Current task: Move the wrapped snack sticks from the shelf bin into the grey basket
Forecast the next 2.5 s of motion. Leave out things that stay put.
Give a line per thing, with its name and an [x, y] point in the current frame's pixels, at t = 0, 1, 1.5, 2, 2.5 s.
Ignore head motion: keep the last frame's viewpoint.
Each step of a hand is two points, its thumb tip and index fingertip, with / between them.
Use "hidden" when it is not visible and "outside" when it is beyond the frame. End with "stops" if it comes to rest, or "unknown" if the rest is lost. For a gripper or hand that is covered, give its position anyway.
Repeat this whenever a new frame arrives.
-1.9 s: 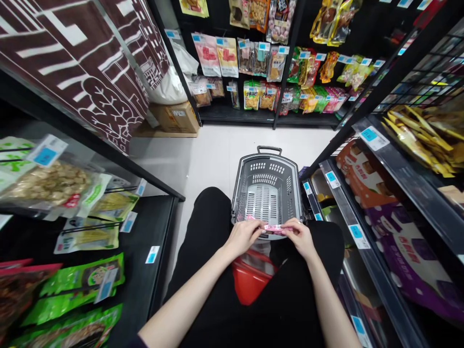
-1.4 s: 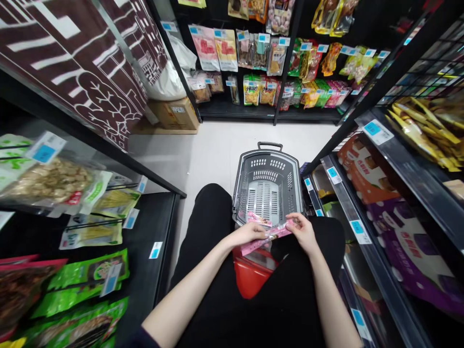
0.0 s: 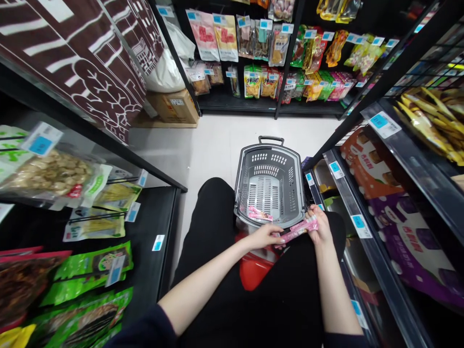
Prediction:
pink wrapped snack stick: [297, 231] [291, 216] [283, 207] [279, 208] [265, 217]
left hand: [288, 245]/[290, 237] [271, 226]/[277, 213] [266, 210]/[273, 206] [262, 201]/[263, 211] [261, 198]/[261, 203]
right hand: [314, 207]/[311, 209] [322, 204]/[311, 204] [304, 207]/[305, 206] [298, 207]/[297, 210] [265, 235]/[267, 235]

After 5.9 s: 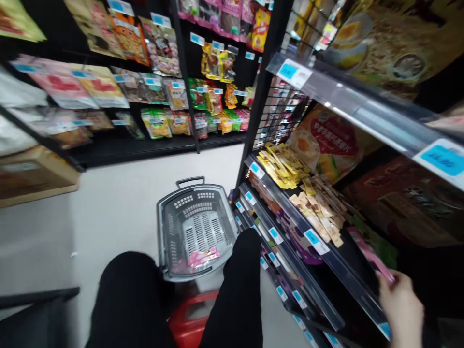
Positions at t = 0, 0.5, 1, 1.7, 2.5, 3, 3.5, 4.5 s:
pink wrapped snack stick: [372, 256] [242, 264] [220, 296] [243, 288] [224, 318] [230, 302] [228, 311] [233, 306]
right hand: [378, 268]/[385, 273] [228, 308]/[240, 301] [233, 279]/[236, 254] [239, 284]/[239, 266] [224, 288]/[227, 281] [226, 272]/[231, 268] [209, 302]/[213, 289] [229, 270]/[225, 273]

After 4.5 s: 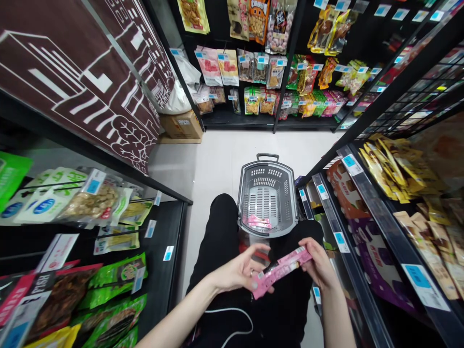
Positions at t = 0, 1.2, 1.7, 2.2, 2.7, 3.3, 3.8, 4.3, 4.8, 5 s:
pink wrapped snack stick: [281, 270] [288, 224] [258, 215] stops
green wrapped snack stick: hidden hidden hidden outside outside [292, 233] [291, 245] [282, 252] [287, 250] [288, 250]
left hand: [259, 292]/[271, 258] [244, 232]/[245, 229] [253, 242]/[256, 242] unknown
right hand: [308, 244]/[300, 243] [304, 225]/[300, 231] [321, 222]/[316, 226] outside outside [295, 251]/[286, 242] [308, 245]/[305, 227] [296, 251]/[292, 244] [296, 253]/[294, 255] [296, 254]/[295, 259]

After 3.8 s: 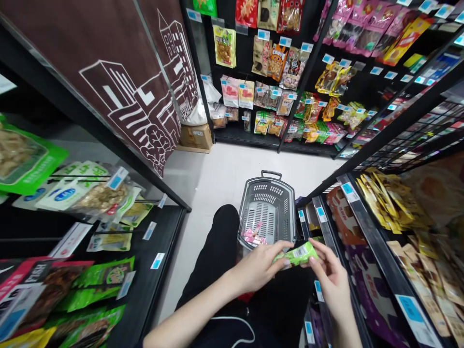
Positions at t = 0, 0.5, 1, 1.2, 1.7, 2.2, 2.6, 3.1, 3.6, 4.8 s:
green wrapped snack stick: [294, 256] [286, 263] [290, 261] [290, 262] [286, 270] [286, 277] [288, 285] [286, 284] [272, 287] [280, 259]
left hand: [289, 260]/[295, 248] [285, 259]/[292, 251] [289, 269]/[294, 258] [287, 265]/[292, 257] [289, 272]/[291, 260] [280, 271]/[279, 267] [271, 297]/[279, 292] [265, 296]/[273, 289] [271, 286]/[276, 284] [260, 249]/[259, 248]
right hand: [310, 257]/[308, 241] [299, 262]/[295, 256] [299, 263]/[297, 266] [299, 264]/[297, 270] [300, 257]/[297, 256] [316, 257]/[313, 253] [318, 258]/[316, 253] [299, 263]/[304, 258] [289, 262]/[286, 258] [300, 256]/[301, 248]

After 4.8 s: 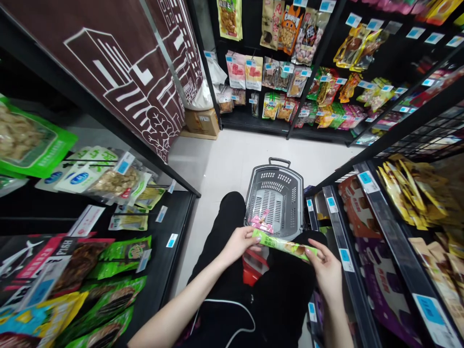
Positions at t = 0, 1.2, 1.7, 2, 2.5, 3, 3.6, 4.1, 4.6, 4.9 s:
green wrapped snack stick: [286, 246] [264, 213] stops
green wrapped snack stick: hidden hidden outside outside [312, 247] [302, 241] [297, 245] [301, 252] [300, 257] [294, 269]
left hand: [265, 239]/[264, 237] [243, 228]/[242, 213] unknown
right hand: [307, 248]/[308, 239] [334, 246]/[326, 239] outside outside [313, 251]/[300, 235] [317, 239]/[311, 246] [303, 248]/[297, 244] [327, 241]/[323, 242] [332, 252]/[327, 250] [328, 250]/[324, 248]

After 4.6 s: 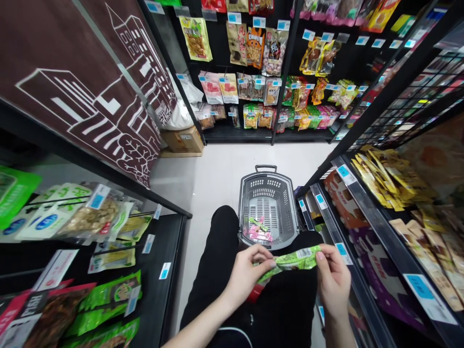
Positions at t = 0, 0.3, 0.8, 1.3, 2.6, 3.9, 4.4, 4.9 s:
green wrapped snack stick: [290, 262] [288, 275] [290, 282] [291, 282] [284, 264] [258, 220] stops
green wrapped snack stick: hidden hidden hidden hidden hidden hidden outside [444, 334]
left hand: [276, 262]/[273, 260] [279, 293]/[285, 285] [272, 341]/[288, 297] [275, 329]/[290, 294] [251, 255]/[252, 249] [235, 243]/[226, 226] unknown
right hand: [318, 251]/[315, 250] [316, 250]/[314, 248] [302, 256]/[306, 235] [302, 255]/[305, 246] [309, 267]/[309, 257] [387, 260]/[377, 260] outside outside

